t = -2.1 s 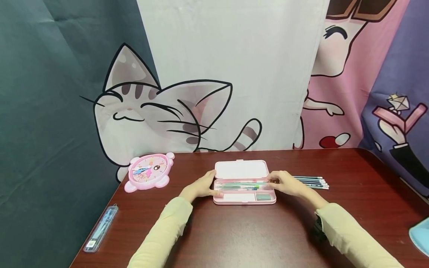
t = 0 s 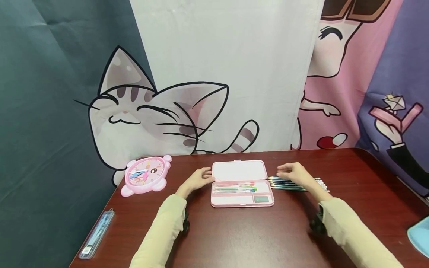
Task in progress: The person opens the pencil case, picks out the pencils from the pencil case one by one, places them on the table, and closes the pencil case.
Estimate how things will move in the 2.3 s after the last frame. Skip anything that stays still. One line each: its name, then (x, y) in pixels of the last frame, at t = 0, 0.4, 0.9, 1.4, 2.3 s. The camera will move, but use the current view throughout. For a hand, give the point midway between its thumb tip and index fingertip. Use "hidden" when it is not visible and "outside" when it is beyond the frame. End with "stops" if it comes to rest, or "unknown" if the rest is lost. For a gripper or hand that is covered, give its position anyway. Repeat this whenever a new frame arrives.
left hand: (212, 175) (213, 175) (212, 175) (215, 179) (215, 188)
right hand: (278, 173) (266, 168) (270, 159) (269, 178) (267, 189)

